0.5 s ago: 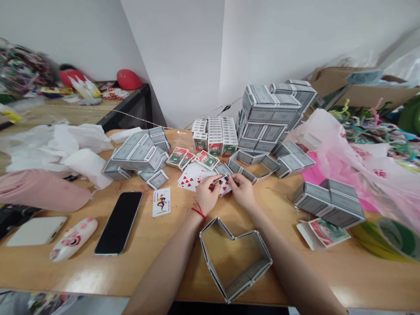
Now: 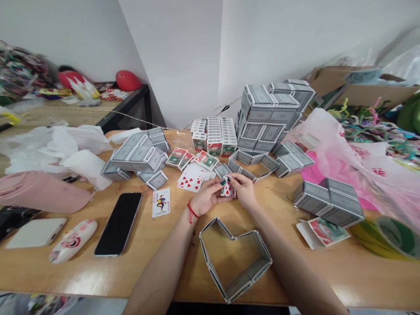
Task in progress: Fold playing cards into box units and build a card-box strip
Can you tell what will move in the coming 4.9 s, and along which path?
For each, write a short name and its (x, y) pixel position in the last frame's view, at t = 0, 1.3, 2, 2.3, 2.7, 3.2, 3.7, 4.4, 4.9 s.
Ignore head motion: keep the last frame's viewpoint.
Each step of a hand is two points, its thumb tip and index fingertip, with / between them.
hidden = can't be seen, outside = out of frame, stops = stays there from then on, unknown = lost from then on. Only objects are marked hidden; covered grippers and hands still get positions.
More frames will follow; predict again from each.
left hand: (223, 186)/(225, 183) (219, 181)/(227, 183) (219, 183)/(217, 185) (220, 185)/(216, 187) (225, 193)/(223, 194) (223, 195)/(223, 195) (219, 192)/(220, 192) stops
right hand: (229, 179)/(226, 179) (232, 177)/(231, 177) (239, 171)/(237, 172) (234, 175)/(237, 178) (229, 180)/(230, 180) (227, 180)/(231, 185) (224, 181)/(231, 186) (226, 180)/(229, 186) (225, 181)/(227, 173)

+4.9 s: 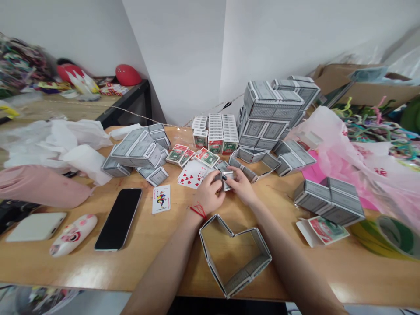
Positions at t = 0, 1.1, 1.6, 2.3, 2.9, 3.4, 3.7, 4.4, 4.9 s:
folded playing-card box unit: (226, 179) (230, 178) (227, 179) (222, 179) (228, 180) (227, 178) (228, 179) (219, 173) (220, 175)
left hand: (220, 190)/(222, 192) (217, 178)/(216, 178) (220, 180)/(216, 177) (224, 190)/(224, 177) (229, 193)/(225, 175) (229, 192)/(224, 175) (231, 192)/(226, 177) (222, 185)/(214, 170) (217, 186)/(216, 170)
right hand: (225, 178)/(227, 170) (227, 180)/(232, 165) (221, 188)/(228, 166) (226, 182)/(227, 169) (229, 182)/(225, 169) (230, 183)/(226, 169) (230, 184)/(225, 169) (230, 178)/(223, 172) (227, 178)/(223, 178)

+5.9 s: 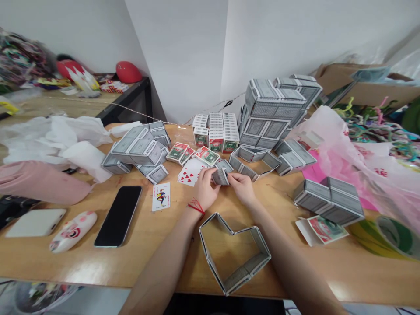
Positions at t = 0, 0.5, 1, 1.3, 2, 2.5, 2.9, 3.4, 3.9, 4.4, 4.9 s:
red hearts playing card: (188, 175) (188, 175) (188, 175) (188, 175) (188, 175) (188, 175) (188, 175) (188, 175) (189, 174) (194, 172) (210, 177)
left hand: (217, 185)/(217, 171) (215, 184)/(216, 169) (216, 185)/(219, 169) (220, 181)/(217, 171) (216, 175)/(215, 186) (216, 172)/(215, 188) (216, 172)/(217, 183) (217, 175)/(218, 183) (201, 179)/(190, 169) (194, 172)/(194, 176) (229, 190)/(234, 188)
right hand: (226, 176)/(222, 180) (222, 182)/(219, 172) (223, 182)/(222, 181) (223, 181)/(225, 177) (225, 176)/(224, 184) (224, 175)/(224, 187) (224, 175)/(225, 181) (230, 172)/(227, 173) (230, 176)/(233, 168) (231, 175)/(228, 173) (229, 173)/(222, 177)

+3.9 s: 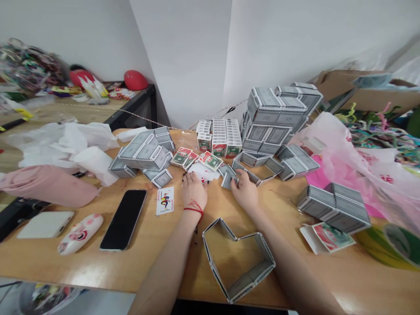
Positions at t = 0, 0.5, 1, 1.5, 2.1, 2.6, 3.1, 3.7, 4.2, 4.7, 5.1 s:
red hearts playing card: (193, 179) (198, 177) (214, 181) (226, 176) (229, 175) (225, 177) (223, 174) (224, 181) stops
red hearts playing card: hidden hidden (198, 180) (211, 185) (208, 177) (212, 173) (220, 177) (220, 177) (216, 181) stops
left hand: (205, 183)/(193, 173) (198, 176)/(198, 180) (232, 194)/(237, 193) (217, 193)/(210, 176) (210, 185)/(205, 170) (205, 176)/(206, 176) (217, 182)/(216, 180) (218, 183)/(217, 184) (217, 184)/(210, 192) stops
right hand: (234, 181)/(236, 172) (234, 180)/(231, 177) (232, 178)/(225, 182) (230, 179)/(231, 174) (232, 179)/(238, 168) (230, 179)/(229, 176) (230, 181)/(229, 179) (229, 182)/(229, 185) (230, 181)/(231, 187) stops

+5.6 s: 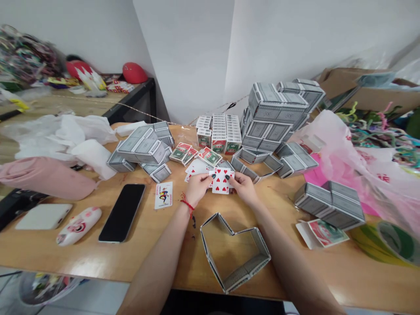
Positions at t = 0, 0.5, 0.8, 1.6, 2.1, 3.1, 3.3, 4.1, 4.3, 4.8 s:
red hearts playing card: (214, 179) (214, 179) (215, 179) (215, 179) (215, 180) (217, 178) (218, 177) stops
left hand: (214, 178)/(209, 187) (214, 178)/(211, 187) (215, 178)/(213, 186) (215, 180)/(214, 187) (214, 180)/(210, 188) (216, 180)/(216, 182) (217, 180)/(218, 181) (223, 181)/(220, 183) (223, 181)/(218, 184) (220, 180)/(217, 185)

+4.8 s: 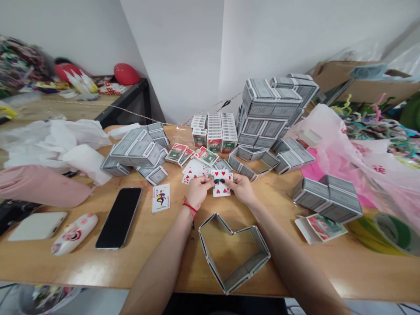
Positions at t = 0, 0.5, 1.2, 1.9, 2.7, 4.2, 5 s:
left hand: (217, 180)/(214, 185) (213, 179)/(215, 185) (211, 176)/(213, 182) (213, 176)/(212, 189) (215, 178)/(214, 180) (219, 183)/(223, 176) (219, 183)/(224, 175)
right hand: (223, 183)/(225, 185) (222, 182)/(224, 187) (220, 184)/(224, 188) (222, 183)/(224, 188) (226, 178)/(223, 178) (229, 177)/(225, 171) (231, 176)/(226, 171)

